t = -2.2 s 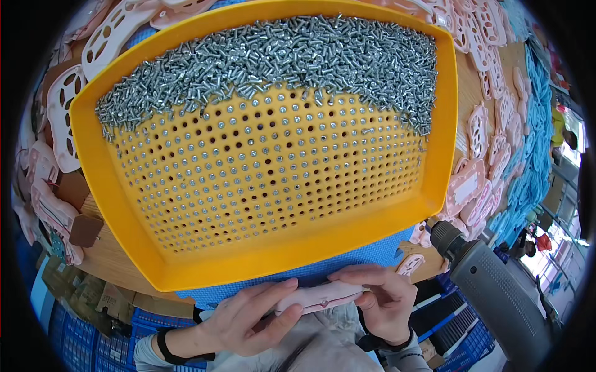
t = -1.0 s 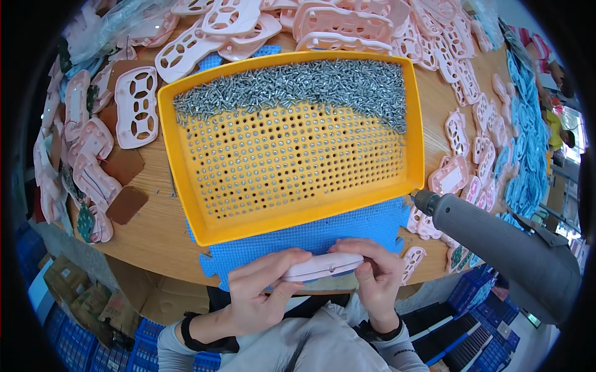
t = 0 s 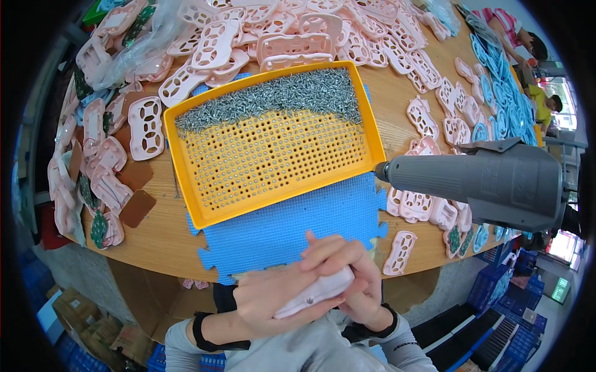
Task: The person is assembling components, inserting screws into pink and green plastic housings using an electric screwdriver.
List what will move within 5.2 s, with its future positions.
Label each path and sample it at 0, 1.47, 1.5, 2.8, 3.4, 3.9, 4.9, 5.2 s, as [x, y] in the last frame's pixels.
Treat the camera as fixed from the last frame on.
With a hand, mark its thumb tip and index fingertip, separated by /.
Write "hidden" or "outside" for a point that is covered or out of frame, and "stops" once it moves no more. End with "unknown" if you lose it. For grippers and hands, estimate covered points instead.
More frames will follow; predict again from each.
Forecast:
pink plastic toy controller housing: [315, 293] [315, 308] [315, 307] [295, 287] [284, 283] [261, 292] [278, 301] [267, 285]
left hand: [327, 297]/[320, 267] [324, 310]/[321, 279] [323, 307]/[321, 277] [303, 301]/[314, 270] [296, 291]/[281, 246] [280, 312]/[274, 260] [258, 311]/[300, 264] [211, 275]/[263, 241]
right hand: [357, 283]/[320, 273] [309, 330]/[299, 298] [308, 326]/[300, 297] [287, 306]/[279, 247] [298, 288]/[288, 221] [284, 271]/[285, 189] [275, 292]/[269, 240] [282, 281]/[273, 226]

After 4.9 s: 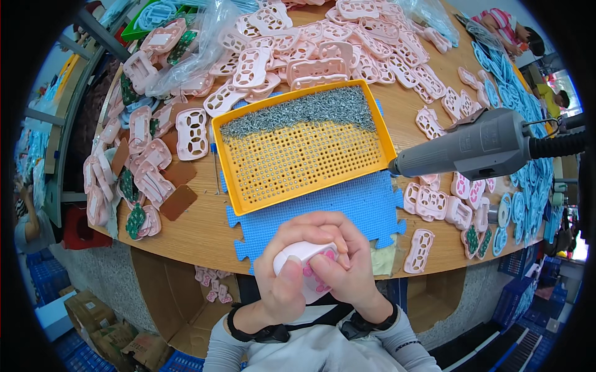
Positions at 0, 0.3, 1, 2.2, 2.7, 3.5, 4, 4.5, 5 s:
pink plastic toy controller housing: [307, 268] [298, 255] [303, 297] [322, 310] [316, 301] [324, 321] [331, 227] [335, 217] [331, 214]
left hand: [290, 266]/[327, 234] [253, 235]/[297, 214] [300, 312]/[301, 247] [337, 332]/[348, 290] [334, 315]/[344, 298] [327, 308]/[351, 315] [342, 233]/[331, 211] [340, 227]/[332, 204] [339, 220]/[330, 200]
right hand: [304, 263]/[302, 217] [311, 255]/[305, 210] [331, 293]/[318, 272] [334, 317]/[319, 295] [328, 296]/[310, 286] [326, 321]/[310, 301] [391, 273]/[400, 247] [396, 258]/[400, 246] [363, 238]/[371, 234]

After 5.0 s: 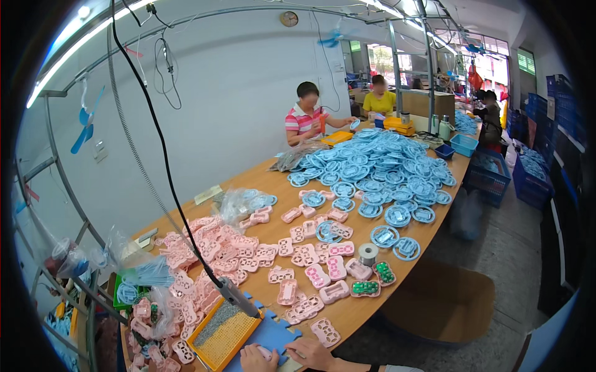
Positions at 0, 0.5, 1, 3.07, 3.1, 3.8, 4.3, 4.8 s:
gray electric screwdriver: [238, 299] [238, 299] [238, 299] [242, 285] [243, 285] [223, 299] [225, 300] [230, 317]
left hand: [271, 353]/[257, 348] [268, 358]/[253, 350] [265, 366]/[253, 358] [276, 365]/[275, 349] [278, 366]/[278, 349] stops
right hand: [289, 352]/[290, 347] [294, 357]/[294, 352] [325, 349]/[323, 338] [253, 288]/[253, 283] [258, 287]/[253, 279] [228, 307]/[226, 290] [230, 310]/[224, 292] [219, 324]/[216, 312]

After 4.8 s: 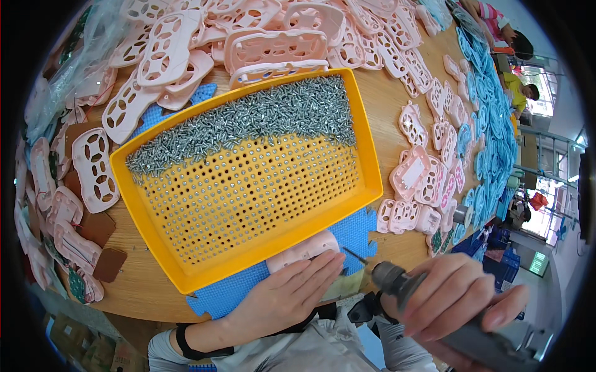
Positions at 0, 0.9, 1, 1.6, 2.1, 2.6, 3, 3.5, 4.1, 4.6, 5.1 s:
gray electric screwdriver: [461, 325] [432, 325] [436, 331] [495, 261] [482, 245] [417, 367] [386, 364] [405, 353] [454, 316] [464, 264] [451, 362]
left hand: [311, 294]/[331, 266] [309, 294]/[327, 267] [309, 295]/[329, 268] [311, 291]/[333, 264] [311, 293]/[332, 265] [314, 293]/[332, 263] [322, 302]/[344, 269] [312, 299]/[325, 283] [317, 293]/[339, 264] [317, 291]/[340, 264] [303, 281]/[320, 253]
right hand: outside/[484, 343] [373, 327]/[381, 311] [401, 315]/[405, 307] [499, 339]/[504, 205] [480, 325]/[467, 182] outside/[423, 370] [348, 371]/[364, 357] [330, 363]/[324, 346] outside/[469, 253] [476, 344]/[448, 180] outside/[510, 311]

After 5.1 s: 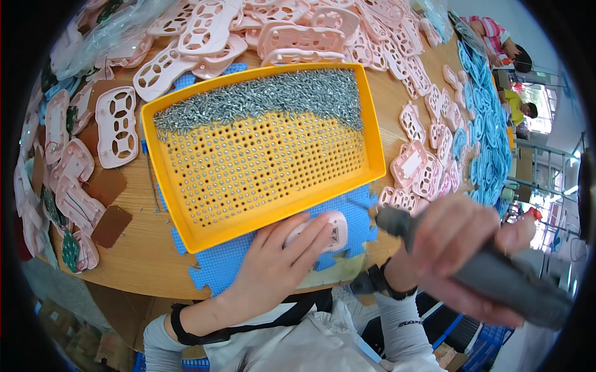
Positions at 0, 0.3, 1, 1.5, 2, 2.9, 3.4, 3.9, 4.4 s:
gray electric screwdriver: [475, 268] [449, 319] [443, 306] [433, 290] [408, 256] [399, 241] [394, 235] [502, 205] [466, 175]
left hand: [305, 262]/[325, 230] [300, 258]/[330, 235] [303, 258]/[331, 238] [299, 254]/[318, 240] [273, 256]/[295, 230] [198, 298]/[187, 298] [210, 278]/[195, 273] [192, 340]/[187, 335] [194, 348]/[191, 342]
right hand: [501, 345]/[512, 236] [451, 368]/[453, 296] [400, 295]/[411, 289] [425, 332]/[381, 272] [395, 277]/[387, 241] [386, 257]/[387, 234] [380, 252]/[382, 226] [506, 235]/[475, 160] [469, 203]/[429, 129]

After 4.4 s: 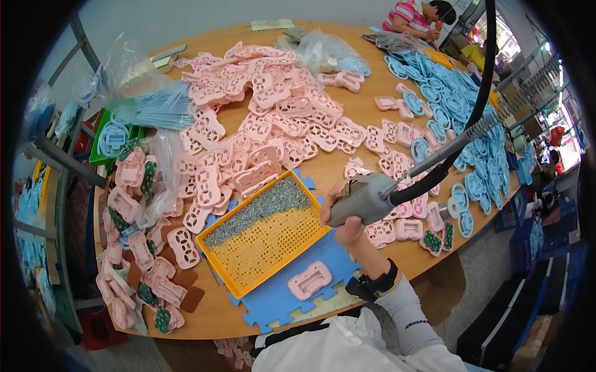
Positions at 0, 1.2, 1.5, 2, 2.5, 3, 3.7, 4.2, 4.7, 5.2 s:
pink plastic toy controller housing: [309, 281] [309, 281] [312, 281] [313, 280] [314, 280] [313, 281] [310, 280] [312, 301] [315, 307] [308, 299]
gray electric screwdriver: [361, 202] [407, 282] [374, 327] [358, 335] [354, 338] [347, 336] [344, 328] [359, 303] [374, 262] [360, 230]
left hand: outside [280, 329]/[278, 313] [309, 302]/[307, 272] [310, 301]/[310, 271] [311, 300]/[311, 270] [309, 300]/[313, 272] [311, 299]/[309, 270] [322, 320]/[329, 306] [313, 316]/[313, 299] [289, 296]/[298, 285]
right hand: [354, 222]/[332, 188] [426, 308]/[371, 262] [381, 360]/[335, 313] [361, 365]/[322, 320] [358, 370]/[317, 324] [330, 357]/[303, 320] [304, 324]/[299, 309] [377, 331]/[315, 323] [386, 299]/[331, 263] [359, 269]/[362, 245]

